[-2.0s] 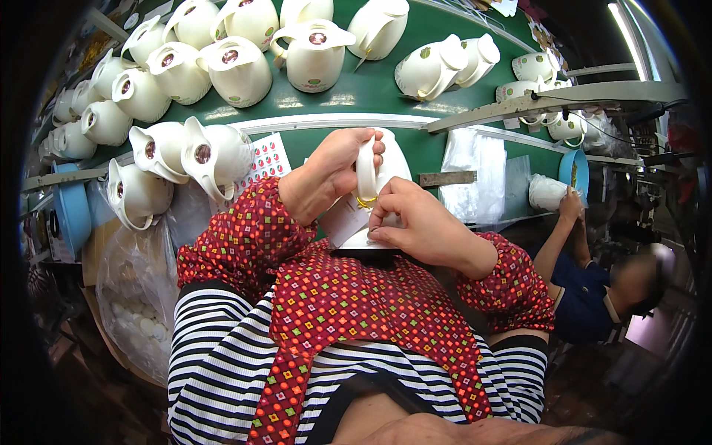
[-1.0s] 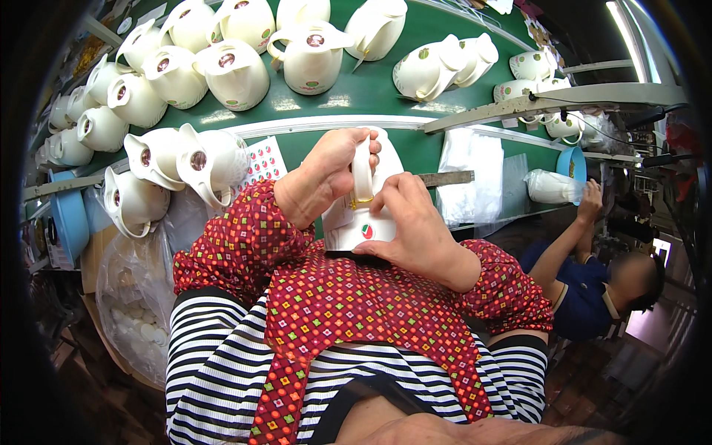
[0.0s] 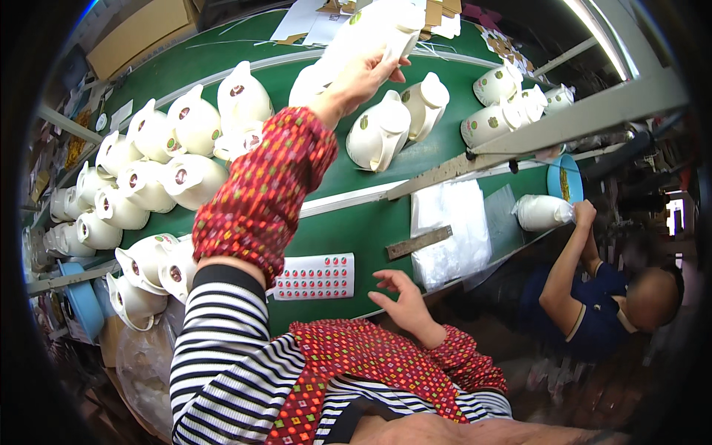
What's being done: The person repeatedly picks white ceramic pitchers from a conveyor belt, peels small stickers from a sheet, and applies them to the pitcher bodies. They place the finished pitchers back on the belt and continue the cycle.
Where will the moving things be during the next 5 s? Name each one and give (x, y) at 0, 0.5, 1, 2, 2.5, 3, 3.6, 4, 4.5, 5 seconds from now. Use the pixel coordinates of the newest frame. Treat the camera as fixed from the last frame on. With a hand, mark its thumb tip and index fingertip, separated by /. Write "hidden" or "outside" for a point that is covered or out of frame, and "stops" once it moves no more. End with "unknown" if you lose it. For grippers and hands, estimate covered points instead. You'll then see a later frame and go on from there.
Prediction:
white pitcher: (370, 42) (378, 81) (375, 87) stops
white pitcher: (309, 89) (309, 89) (309, 89) (309, 89) (309, 89) (309, 89) (329, 93) (309, 196) (280, 323) (261, 337)
sheet of red and green stickers: (314, 277) (314, 277) (313, 278) (307, 297) (315, 296) (314, 282) (306, 280) stops
small red and green sticker: hidden hidden hidden hidden (340, 267) (355, 265) (396, 282) (410, 296) (299, 350) (274, 353)
left hand: (397, 60)/(407, 70) (377, 88)/(373, 97) (318, 270)/(322, 254) (310, 273)/(306, 273) (311, 271)/(307, 273) (315, 257)/(313, 251) (339, 107)/(332, 110) (250, 155)/(268, 151) (275, 256)/(292, 250) (264, 265)/(279, 257)
right hand: (371, 297)/(376, 276) (354, 283)/(359, 263) (334, 275)/(332, 257) (336, 273)/(324, 253) (345, 272)/(345, 233) (366, 267)/(377, 232) (405, 285)/(426, 252) (416, 301)/(465, 257) (312, 348)/(292, 296) (287, 348)/(253, 303)

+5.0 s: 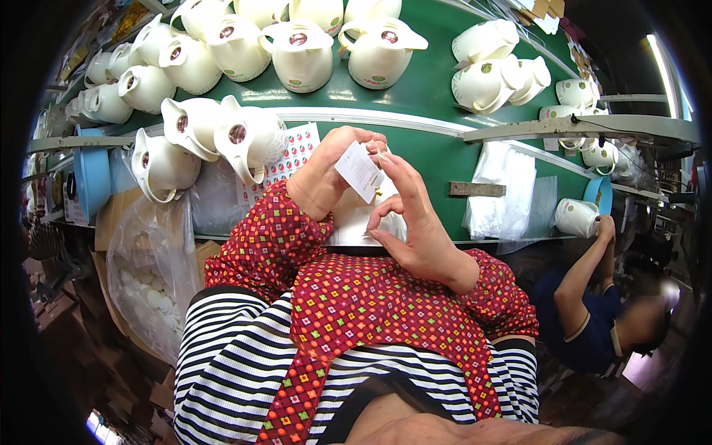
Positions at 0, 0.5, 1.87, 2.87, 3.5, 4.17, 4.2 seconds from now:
white pitcher: (358, 209) (358, 207) (448, 16) (452, 25) stops
white pitcher: (380, 52) (380, 52) (380, 52) (388, 115) (385, 200) stops
left hand: (378, 137)/(392, 137) (375, 134)/(383, 134) (450, 40)/(437, 33) (363, 69)/(365, 90) (371, 130)/(380, 138) stops
right hand: (374, 234)/(376, 161) (366, 228)/(363, 174) (463, 220)/(497, 192) (475, 190)/(481, 169) (407, 240)/(397, 180) (392, 237)/(392, 178) (392, 232)/(395, 173)

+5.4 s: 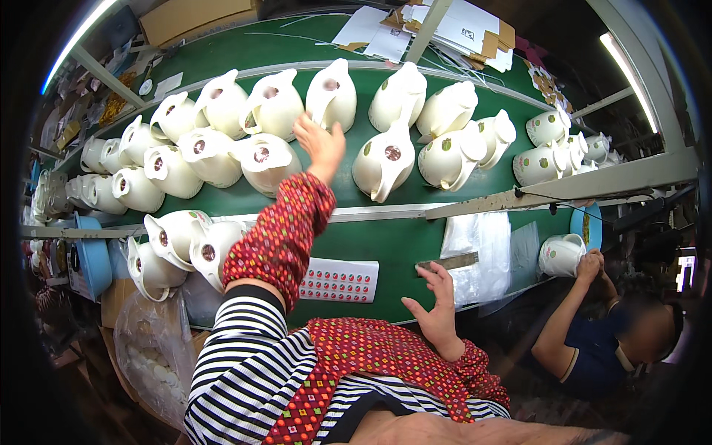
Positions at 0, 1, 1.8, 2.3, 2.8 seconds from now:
white pitcher: (330, 98) (333, 277) (326, 301) (331, 231) (342, 106)
small red and green sticker: hidden (344, 323) (326, 340) hidden hidden
left hand: (339, 124)/(313, 116) (305, 222)/(307, 231) (314, 252)/(320, 255) (333, 225)/(342, 236) (342, 119)/(347, 131)
right hand: (405, 301)/(420, 271) (352, 333)/(350, 321) (330, 347)/(327, 337) (355, 305)/(370, 284) (373, 298)/(380, 285)

